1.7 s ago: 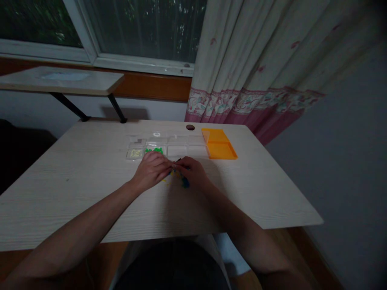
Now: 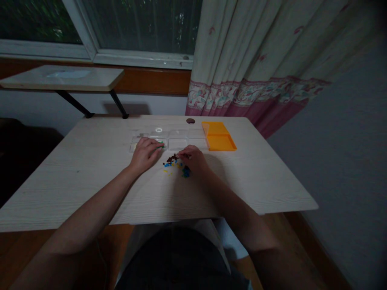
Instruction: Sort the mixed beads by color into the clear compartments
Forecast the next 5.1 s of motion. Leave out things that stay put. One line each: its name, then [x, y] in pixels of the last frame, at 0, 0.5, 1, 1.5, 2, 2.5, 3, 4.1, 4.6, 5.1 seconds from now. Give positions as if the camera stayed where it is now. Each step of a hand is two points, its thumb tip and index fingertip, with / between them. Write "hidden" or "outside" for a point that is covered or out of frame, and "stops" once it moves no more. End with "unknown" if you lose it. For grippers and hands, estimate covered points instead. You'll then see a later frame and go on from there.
left hand: [160, 150]/[164, 146] [173, 162]/[172, 160] [169, 158]/[170, 157] [155, 145]/[154, 144] [155, 145]/[155, 144] [155, 145]/[156, 143] [156, 145]/[157, 143] [155, 146]/[157, 144] [173, 160]/[176, 159] [171, 159]/[175, 157]
right hand: [178, 156]/[177, 157] [174, 159]/[173, 160] [181, 159]/[175, 158] [191, 174]/[184, 172] [191, 166]/[185, 163] [189, 174]/[184, 175] [188, 171]/[184, 170] [180, 159]/[179, 159] [177, 158]/[176, 158] [177, 157]/[173, 155]

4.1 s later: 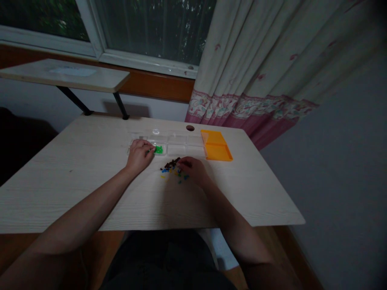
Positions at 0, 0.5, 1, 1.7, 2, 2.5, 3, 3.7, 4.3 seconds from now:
small green bead: [177, 164] [173, 163] [172, 161] [154, 148] hidden hidden hidden hidden hidden
small green bead: hidden hidden hidden hidden hidden [178, 164] [172, 164] [170, 163] [153, 147]
left hand: [154, 149]/[156, 148] [172, 166]/[174, 165] [170, 164]/[173, 163] [154, 148]/[153, 147] [153, 147]/[153, 147] [151, 146]/[153, 141] [172, 171]/[175, 163] [167, 164]/[167, 161] [154, 147]/[153, 146]
right hand: [178, 165]/[177, 165] [175, 164]/[175, 164] [176, 164]/[172, 161] [183, 175]/[181, 173] [182, 175]/[179, 175] [180, 167]/[177, 166] [174, 167]/[172, 166] [175, 165]/[172, 166] [180, 176]/[178, 176]

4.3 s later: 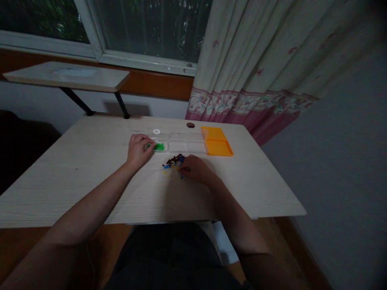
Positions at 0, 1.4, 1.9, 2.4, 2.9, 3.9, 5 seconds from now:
small green bead: hidden [174, 162] [173, 160] [156, 144] hidden hidden hidden
small green bead: hidden hidden hidden hidden [185, 165] [173, 161] [156, 144]
left hand: [155, 144]/[155, 144] [174, 167]/[172, 161] [172, 164]/[173, 161] [155, 144]/[156, 147] [154, 144]/[157, 141] [172, 166]/[172, 163] [155, 143]/[155, 144]
right hand: [182, 172]/[180, 172] [175, 163]/[174, 163] [177, 161]/[175, 163] [190, 172]/[186, 171] [187, 165]/[184, 166] [175, 163]/[174, 164] [182, 177]/[180, 177]

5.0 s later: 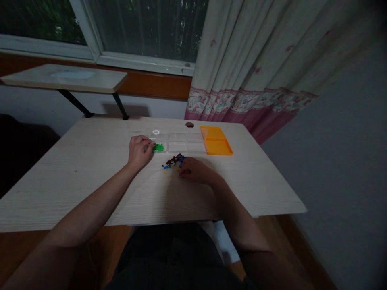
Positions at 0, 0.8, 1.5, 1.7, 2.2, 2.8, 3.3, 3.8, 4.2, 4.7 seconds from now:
small green bead: hidden [177, 158] [173, 161] [166, 153] [156, 144] hidden hidden hidden hidden hidden
small green bead: hidden hidden hidden hidden [191, 169] [191, 169] [182, 162] [174, 160] [168, 155] [155, 145]
left hand: [154, 143]/[154, 144] [163, 151]/[165, 150] [171, 165]/[172, 163] [163, 153]/[165, 153] [154, 144]/[154, 143] [158, 147]/[160, 144] [174, 168]/[178, 163] [172, 165]/[173, 163] [167, 155]/[166, 154] [154, 145]/[154, 144]
right hand: [182, 177]/[180, 177] [178, 158]/[178, 159] [176, 162]/[174, 165] [178, 158]/[175, 160] [198, 166]/[194, 166] [194, 170]/[190, 170] [183, 164]/[181, 163] [186, 158]/[183, 159] [195, 166]/[194, 166] [196, 165]/[193, 166]

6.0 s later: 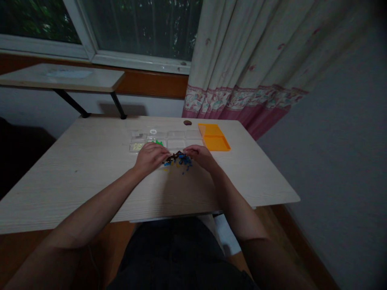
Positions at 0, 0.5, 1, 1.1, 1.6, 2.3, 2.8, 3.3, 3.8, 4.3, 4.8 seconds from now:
small green bead: hidden hidden hidden hidden hidden hidden [186, 154] [179, 154] [174, 158] [173, 159] [161, 146]
left hand: [168, 155]/[168, 154] [158, 145]/[156, 145] [158, 145]/[156, 145] [158, 145]/[157, 145] [157, 144]/[155, 144] [154, 142]/[153, 142] [151, 141]/[149, 141] [167, 153]/[170, 150] [173, 162]/[172, 160] [172, 161]/[170, 161] [160, 148]/[160, 147]
right hand: [185, 153]/[184, 153] [193, 160]/[191, 159] [194, 160]/[190, 159] [194, 161]/[190, 159] [195, 158]/[193, 159] [195, 157]/[192, 157] [188, 154]/[186, 154] [180, 155]/[178, 157] [175, 160]/[174, 161] [176, 157]/[175, 163] [183, 154]/[179, 154]

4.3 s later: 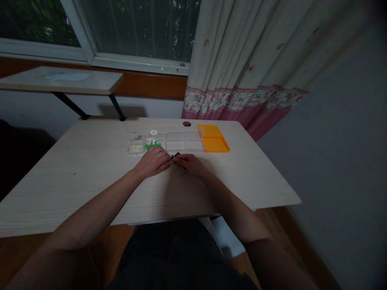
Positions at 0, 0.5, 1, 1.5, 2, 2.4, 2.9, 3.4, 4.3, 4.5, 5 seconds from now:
small green bead: [172, 160] [159, 148] hidden hidden hidden hidden hidden hidden hidden hidden hidden
left hand: [170, 163]/[168, 162] [158, 150]/[159, 149] [152, 145]/[152, 145] [151, 145]/[153, 144] [170, 165]/[174, 159] [170, 165]/[173, 161] [168, 163]/[171, 162] [169, 164]/[171, 163] [165, 170]/[165, 171] [167, 169]/[168, 170] [165, 160]/[168, 158]
right hand: [174, 159]/[173, 164] [181, 156]/[178, 155] [179, 168]/[176, 165] [179, 167]/[177, 167] [180, 164]/[177, 164] [180, 161]/[178, 161] [181, 161]/[179, 162] [180, 161]/[178, 162] [179, 168]/[175, 169] [179, 167]/[174, 168] [182, 160]/[177, 156]

